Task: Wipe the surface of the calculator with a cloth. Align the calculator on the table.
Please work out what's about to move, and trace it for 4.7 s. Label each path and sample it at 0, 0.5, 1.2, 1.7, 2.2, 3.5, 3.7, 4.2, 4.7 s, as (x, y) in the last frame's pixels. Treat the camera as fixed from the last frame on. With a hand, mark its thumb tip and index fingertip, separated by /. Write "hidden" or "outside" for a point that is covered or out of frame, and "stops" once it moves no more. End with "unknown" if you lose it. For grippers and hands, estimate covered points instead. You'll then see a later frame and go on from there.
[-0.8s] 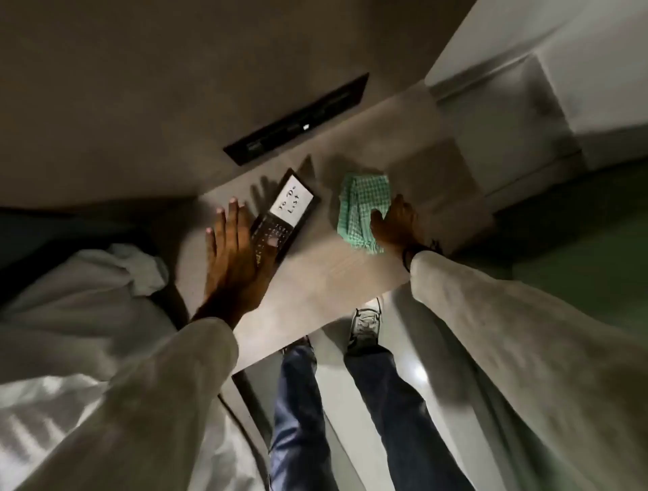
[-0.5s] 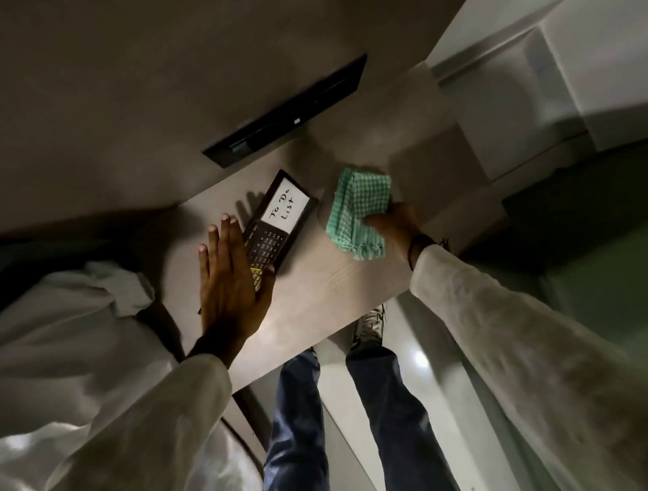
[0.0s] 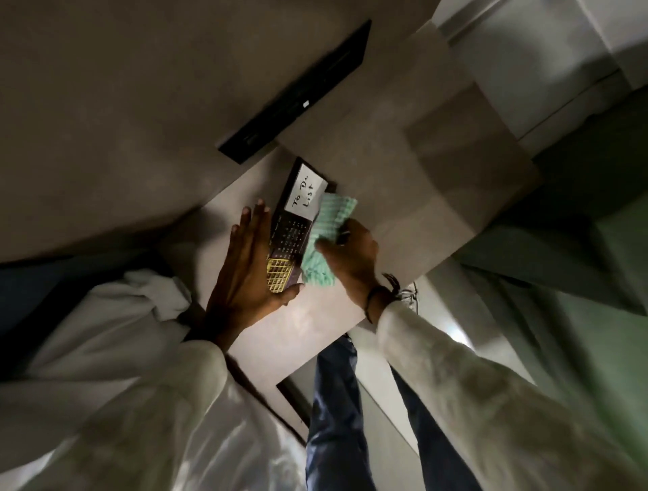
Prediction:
green checkered cloth: (326, 235) (302, 235) (308, 228) (300, 222) (295, 221) (398, 187) stops
dark calculator with white to-do list panel: (293, 228) (288, 227) (286, 225) (281, 222) (279, 220) (290, 220) (290, 220) (285, 231) (271, 228)
left hand: (299, 287)/(262, 210) (302, 291)/(266, 217) (304, 289)/(265, 213) (310, 286)/(261, 212) (311, 286)/(259, 212) (301, 285)/(258, 207) (310, 275)/(248, 209) (220, 293)/(250, 301) (174, 240)/(214, 240)
right hand: (321, 244)/(326, 237) (292, 246)/(300, 250) (299, 234)/(307, 247) (294, 230)/(297, 230) (287, 229)/(292, 232) (410, 203)/(409, 193) (417, 179)/(418, 178) (277, 145)/(298, 180) (306, 160)/(315, 199)

